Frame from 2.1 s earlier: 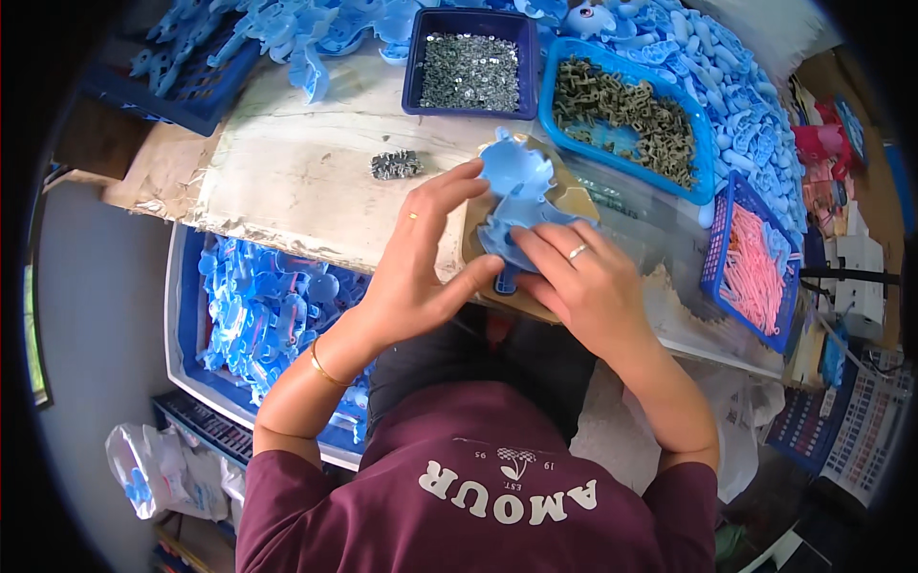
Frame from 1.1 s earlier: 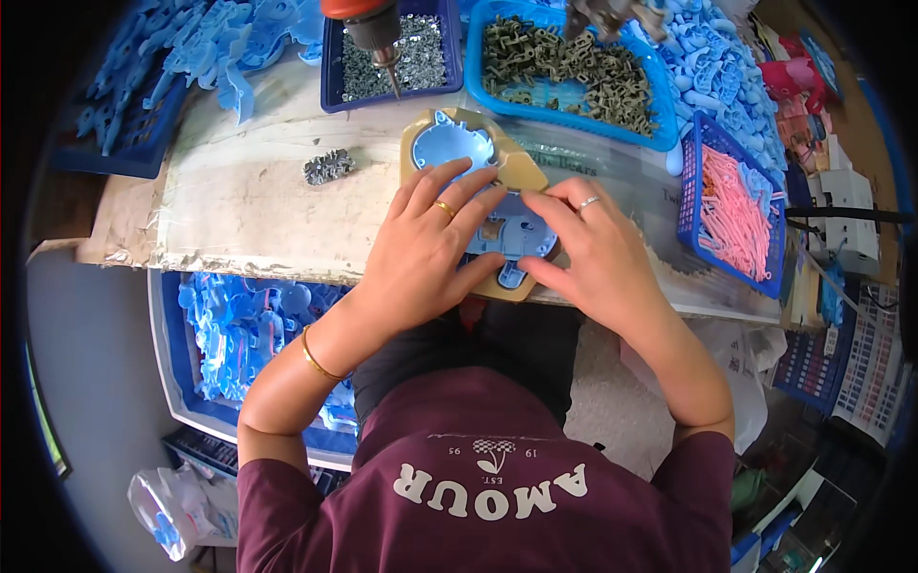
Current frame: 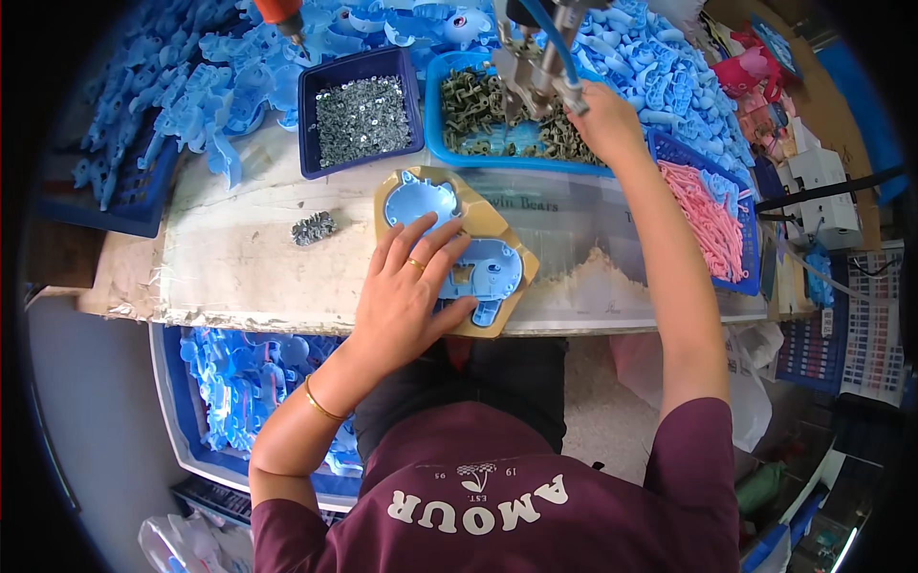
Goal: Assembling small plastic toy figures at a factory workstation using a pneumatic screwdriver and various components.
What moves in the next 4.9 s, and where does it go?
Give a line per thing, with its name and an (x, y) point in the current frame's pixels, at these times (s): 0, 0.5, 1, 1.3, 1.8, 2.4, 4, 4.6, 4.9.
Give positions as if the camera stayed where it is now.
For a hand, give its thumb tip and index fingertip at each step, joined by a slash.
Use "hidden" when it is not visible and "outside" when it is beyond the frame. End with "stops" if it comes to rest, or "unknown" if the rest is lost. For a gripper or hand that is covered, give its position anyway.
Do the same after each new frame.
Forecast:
blue toy animal body shell: (453, 250) (452, 248) (444, 244) stops
small olive plastic part: hidden (571, 117) (534, 243) (461, 256) (447, 261) (464, 264) (423, 256) stops
pink plastic lever: hidden hidden hidden hidden (708, 209) (647, 212) (438, 267) (454, 267) (462, 267)
right hand: (570, 113)/(567, 94) (574, 126)/(574, 113) (554, 250)/(548, 232) (693, 224)/(687, 217) (702, 208)/(704, 201) (655, 205)/(651, 191) (447, 269)/(453, 260) (453, 268)/(455, 256) (487, 275)/(490, 265)

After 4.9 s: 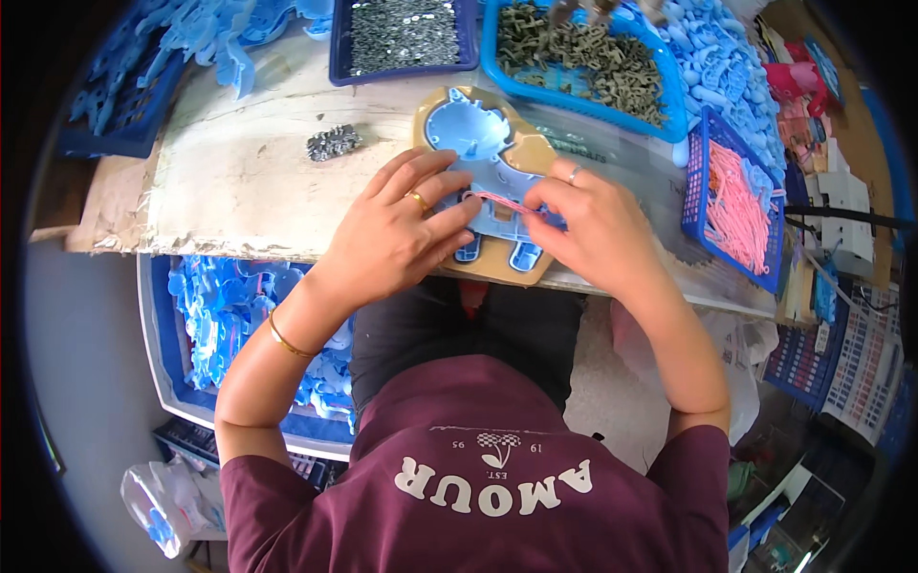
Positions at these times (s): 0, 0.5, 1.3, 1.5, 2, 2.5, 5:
blue toy animal body shell: (488, 175) (487, 173) (474, 181) (474, 181) (474, 181) (474, 181) (495, 192)
orange power screwdriver: hidden hidden outside outside outside (660, 18) hidden
metal pneumatic tool with blue hose: (591, 9) (591, 9) (591, 9) (591, 9) hidden hidden (600, 71)
left hand: (462, 236)/(474, 205) (458, 230)/(471, 201) (410, 66)/(386, 57) (410, 65)/(395, 55) (503, 155)/(493, 137) (535, 197)/(525, 174) (483, 246)/(498, 204)
right hand: (531, 217)/(536, 207) (506, 188)/(511, 159) outside outside outside (535, 27)/outside unknown

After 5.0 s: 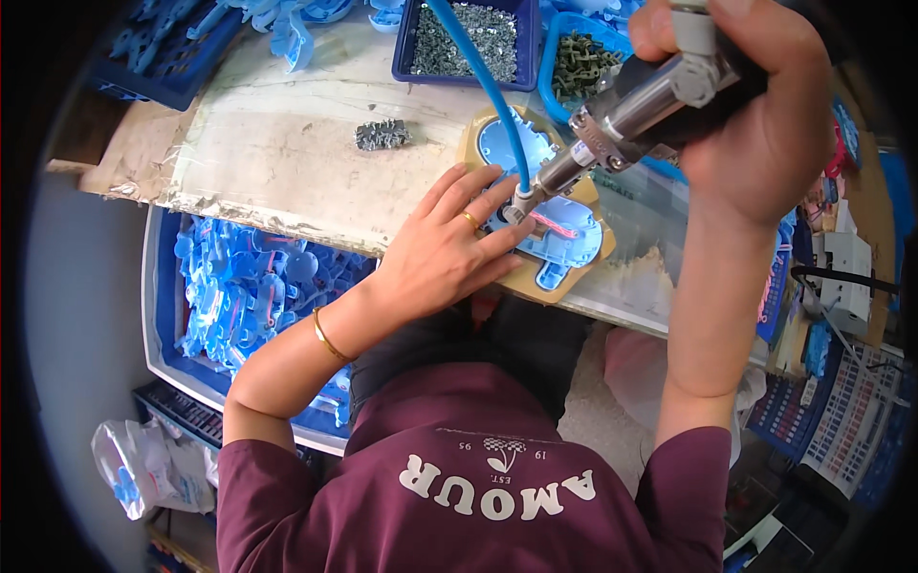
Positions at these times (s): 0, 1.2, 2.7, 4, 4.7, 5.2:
blue toy animal body shell: hidden hidden hidden (290, 53) (326, 54) (548, 207)
metal pneumatic tool with blue hose: (638, 112) outside stops
small blue toy leg: hidden hidden (565, 242) hidden (551, 275) (551, 275)
small blue toy leg: hidden hidden (732, 153) (494, 259) (503, 246) (503, 246)
left hand: (509, 260)/(530, 221) (174, 303)/(161, 279) (533, 290)/(550, 273) (320, 45)/(313, 24) (255, 93)/(303, 54) (383, 165)/(414, 151)

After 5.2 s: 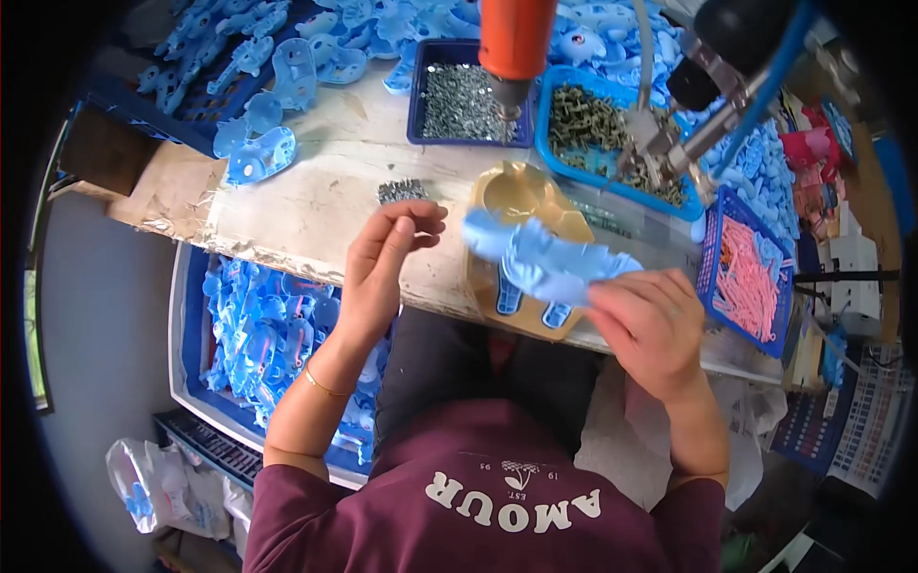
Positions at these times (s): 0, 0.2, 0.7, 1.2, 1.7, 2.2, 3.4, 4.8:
blue toy animal body shell: (548, 255) (535, 232) (537, 252) (532, 249) (524, 251) (525, 247) (522, 239) (522, 239)
small olive plastic part: hidden hidden hidden hidden (626, 168) (653, 177) (572, 262) (512, 249)
pink plastic lever: hidden hidden hidden hidden hidden hidden (645, 273) (525, 263)
left hand: (405, 222)/(431, 209) (437, 230)/(456, 217) (535, 297)/(558, 236) (548, 303)/(563, 245) (542, 304)/(559, 248) (560, 290)/(574, 232) (571, 245)/(568, 248) (488, 211)/(493, 203)
right hand: (589, 309)/(595, 290) (562, 300)/(554, 285) (579, 308)/(587, 258) (575, 304)/(584, 254) (633, 169)/(637, 167) (660, 172)/(653, 177) (629, 275)/(633, 266) (525, 269)/(535, 264)

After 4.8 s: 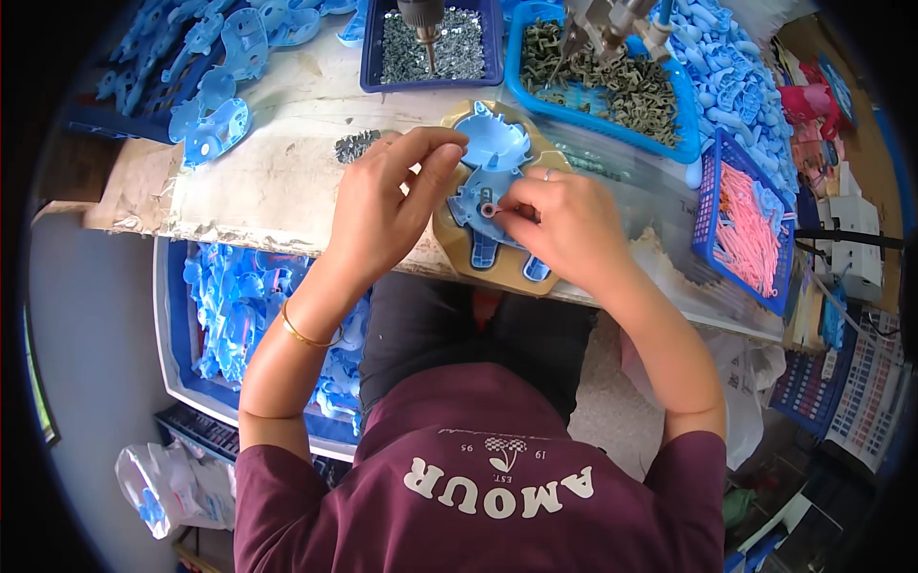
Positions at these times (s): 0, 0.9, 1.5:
left hand: (451, 154)/(457, 146) (479, 250)/(491, 216) (410, 132)/(407, 121)
right hand: (501, 218)/(511, 211) (546, 222)/(550, 216) unknown

